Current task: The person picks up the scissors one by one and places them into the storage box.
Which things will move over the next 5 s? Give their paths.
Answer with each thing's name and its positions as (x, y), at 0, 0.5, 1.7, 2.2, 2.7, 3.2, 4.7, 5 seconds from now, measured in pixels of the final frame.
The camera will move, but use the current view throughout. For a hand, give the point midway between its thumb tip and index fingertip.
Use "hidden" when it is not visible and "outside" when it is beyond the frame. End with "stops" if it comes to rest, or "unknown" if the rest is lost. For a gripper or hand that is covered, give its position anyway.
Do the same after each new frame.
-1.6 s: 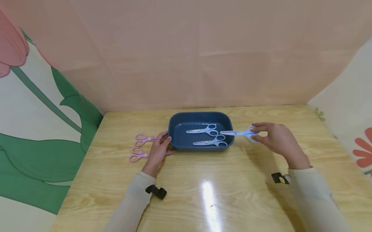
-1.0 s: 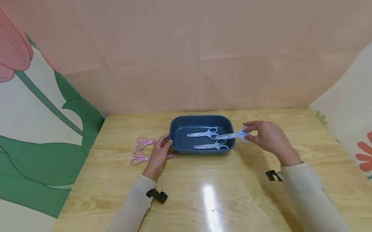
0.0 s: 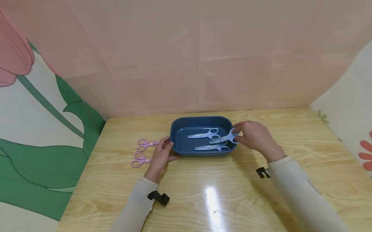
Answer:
light blue scissors: (226, 138) (222, 138) (210, 141) stops
left hand: (179, 139) (179, 139) (179, 139) (179, 139) (177, 138) (163, 135) (145, 158) (146, 159)
right hand: (241, 137) (237, 138) (237, 130) (242, 132) stops

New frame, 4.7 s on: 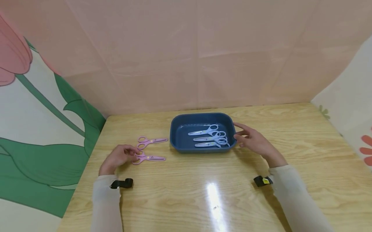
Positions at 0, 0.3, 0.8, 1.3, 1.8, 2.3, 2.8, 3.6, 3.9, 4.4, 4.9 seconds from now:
pink scissors: (147, 158) (148, 158) (147, 157) (146, 154) (146, 152) (149, 152) (150, 152) (151, 145) (150, 143) (149, 141) (154, 140)
left hand: (145, 156) (146, 157) (146, 156) (145, 153) (146, 152) (147, 152) (149, 153) (149, 147) (149, 145) (147, 143) (152, 141)

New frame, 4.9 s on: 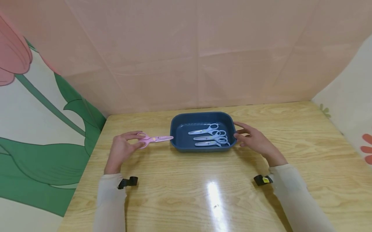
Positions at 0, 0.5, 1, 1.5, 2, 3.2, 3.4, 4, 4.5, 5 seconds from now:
pink scissors: (153, 140) (161, 138) (166, 135) (169, 135) (172, 131) (174, 138) (175, 138) (180, 138) (185, 138) (188, 138)
left hand: (152, 140) (157, 140) (164, 138) (167, 138) (170, 134) (175, 136) (175, 136) (178, 138) (182, 142) (186, 138)

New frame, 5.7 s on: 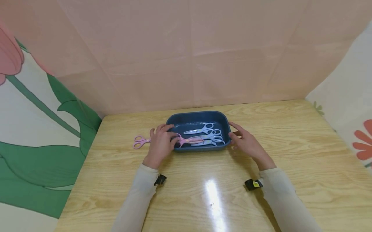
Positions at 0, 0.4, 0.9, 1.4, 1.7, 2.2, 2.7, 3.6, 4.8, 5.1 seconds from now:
pink scissors: (146, 141) (146, 141) (146, 141) (147, 141) (147, 140) (147, 140) (148, 140) (150, 139) (150, 133) (149, 132)
left hand: (184, 138) (171, 130) (153, 133) (147, 140) (147, 141) (147, 142) (146, 141) (149, 139) (150, 136) (148, 136)

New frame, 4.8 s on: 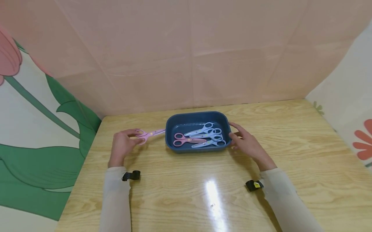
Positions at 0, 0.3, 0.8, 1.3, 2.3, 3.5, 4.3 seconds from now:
pink scissors: (150, 134) (150, 133) (148, 133) (145, 131) (165, 131) (179, 133) hidden
left hand: (150, 137) (148, 137) (146, 135) (143, 134) (163, 134) (176, 134) unknown

